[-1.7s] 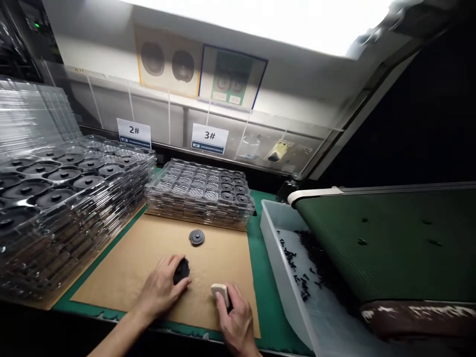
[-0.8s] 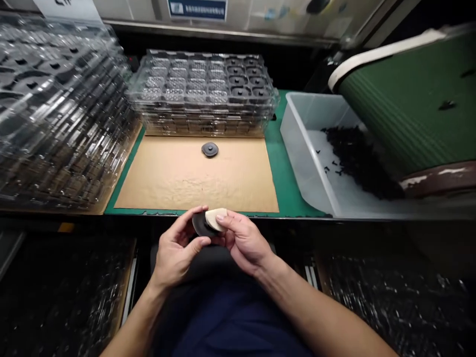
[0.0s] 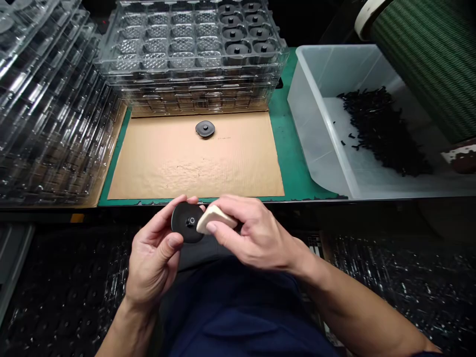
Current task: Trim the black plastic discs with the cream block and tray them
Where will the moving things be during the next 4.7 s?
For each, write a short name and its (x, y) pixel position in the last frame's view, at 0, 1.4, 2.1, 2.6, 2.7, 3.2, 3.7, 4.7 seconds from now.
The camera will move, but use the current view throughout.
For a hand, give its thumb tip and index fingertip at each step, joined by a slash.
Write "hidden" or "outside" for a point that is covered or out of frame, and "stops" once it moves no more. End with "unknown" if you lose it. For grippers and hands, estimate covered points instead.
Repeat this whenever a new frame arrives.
cream block: (213, 218) (209, 211) (210, 216) (207, 209) (196, 219) (208, 205) (207, 217) (215, 207)
black plastic disc: (188, 221) (190, 226) (188, 221) (191, 219) (191, 233) (193, 217) (192, 207) (194, 211)
left hand: (182, 228)/(183, 198) (171, 211)/(188, 200) (175, 211)/(188, 201) (178, 211)/(188, 199) (183, 213)/(198, 215) (181, 214)/(184, 198) (189, 215)/(178, 191) (188, 213)/(187, 194)
right hand: (214, 217)/(222, 228) (209, 218)/(212, 227) (209, 219)/(212, 227) (203, 217)/(204, 224) (200, 221)/(194, 223) (203, 210)/(202, 217) (205, 214)/(214, 224) (210, 211)/(215, 218)

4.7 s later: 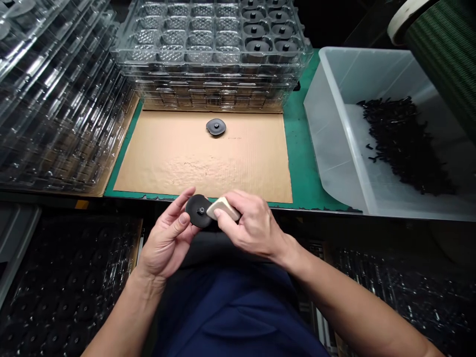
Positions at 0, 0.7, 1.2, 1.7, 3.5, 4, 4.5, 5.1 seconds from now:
cream block: (222, 209) (210, 202) (224, 221) (235, 224) (252, 172) hidden hidden (225, 207)
black plastic disc: (199, 210) (196, 215) (200, 214) (219, 205) (231, 42) stops
black plastic disc: (216, 127) (216, 127) (216, 127) (216, 127) (227, 120) (212, 210) (176, 234) (183, 219)
left hand: (194, 213)/(194, 192) (192, 224)/(187, 194) (192, 223)/(190, 193) (220, 208)/(211, 187) (230, 135)/(234, 120) (201, 180)/(215, 188) (174, 251)/(186, 204) (182, 226)/(182, 200)
right hand: (216, 212)/(221, 221) (211, 205)/(211, 212) (221, 206)/(218, 215) (227, 209)/(229, 225) (255, 171)/(247, 159) unknown

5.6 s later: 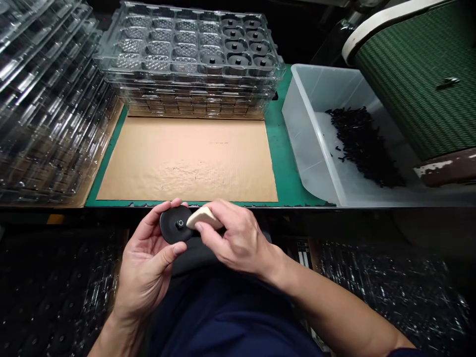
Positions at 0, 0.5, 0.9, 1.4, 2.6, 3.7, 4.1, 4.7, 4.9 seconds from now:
cream block: (202, 218) (207, 211) (208, 232) (211, 226) (212, 224) (197, 246) (207, 217) (196, 240) (210, 219)
black plastic disc: (177, 224) (184, 227) (184, 230) (188, 228) (185, 220) (199, 252) (189, 212) (197, 249) (192, 217)
left hand: (187, 237)/(169, 203) (183, 234)/(177, 203) (172, 219)/(182, 205) (177, 218)/(189, 207) (178, 215)/(183, 199) (194, 223)/(208, 232) (190, 223)/(179, 199) (192, 222)/(205, 230) (187, 219)/(186, 200)
right hand: (201, 226)/(203, 231) (204, 223)/(210, 231) (205, 229)/(211, 236) (209, 230)/(218, 236) (210, 222)/(214, 231) (205, 238)/(196, 236) (204, 218)/(213, 227) (201, 235)/(195, 233) (207, 219)/(215, 227)

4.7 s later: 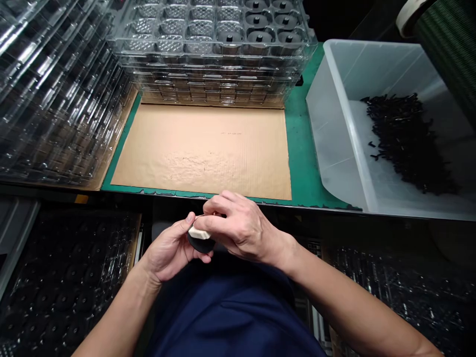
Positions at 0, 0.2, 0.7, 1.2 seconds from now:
cream block: (199, 232) (216, 211) (213, 206) (208, 208)
black plastic disc: (202, 240) (197, 208) (193, 207) (196, 219)
left hand: (197, 213)/(210, 222) (192, 209)/(193, 190) (193, 219)/(182, 189) (190, 222)/(192, 200)
right hand: (205, 227)/(199, 225) (212, 212)/(220, 220) (210, 208)/(221, 218) (209, 210)/(210, 211)

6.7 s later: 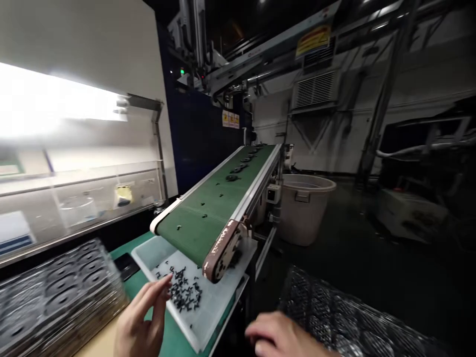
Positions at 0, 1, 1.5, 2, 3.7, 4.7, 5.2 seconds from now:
black plastic disc: hidden (237, 180) (196, 243) outside hidden hidden hidden
black plastic disc: hidden (240, 172) (201, 227) outside hidden hidden hidden
black plastic disc: hidden (249, 158) (204, 214) outside hidden hidden hidden
black plastic disc: hidden (253, 156) (207, 208) outside hidden hidden hidden
black plastic disc: hidden hidden hidden hidden (252, 146) (252, 154) (206, 211)
black plastic disc: hidden hidden hidden hidden (255, 156) (253, 153) (208, 209)
black plastic disc: hidden hidden hidden hidden (259, 151) (258, 152) (237, 183)
black plastic disc: hidden hidden hidden hidden (261, 144) (258, 144) (236, 174)
left hand: (167, 292)/(173, 277) (239, 170)/(235, 172) (196, 221)/(196, 235) outside (240, 158)/(241, 163) (250, 150)/(250, 151) unknown
right hand: (249, 326)/(243, 326) (249, 159)/(254, 159) unknown

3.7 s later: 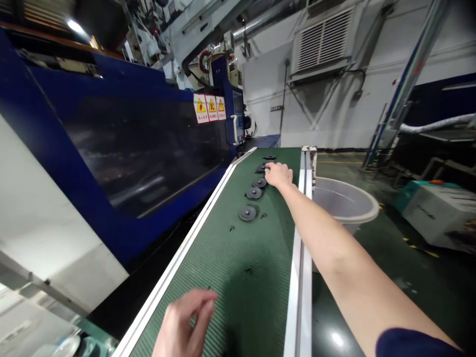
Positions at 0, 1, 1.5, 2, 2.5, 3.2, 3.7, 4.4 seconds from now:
black plastic disc: (248, 212) (249, 225) hidden hidden hidden hidden hidden hidden
black plastic disc: (254, 192) (249, 199) outside hidden hidden hidden hidden hidden
black plastic disc: (260, 182) (258, 189) (218, 325) outside hidden hidden hidden hidden
black plastic disc: (263, 169) (258, 172) (216, 293) outside hidden hidden hidden hidden
left hand: (219, 279)/(223, 283) (244, 204)/(243, 205) unknown
right hand: (262, 170)/(267, 167) (253, 175)/(252, 175) unknown

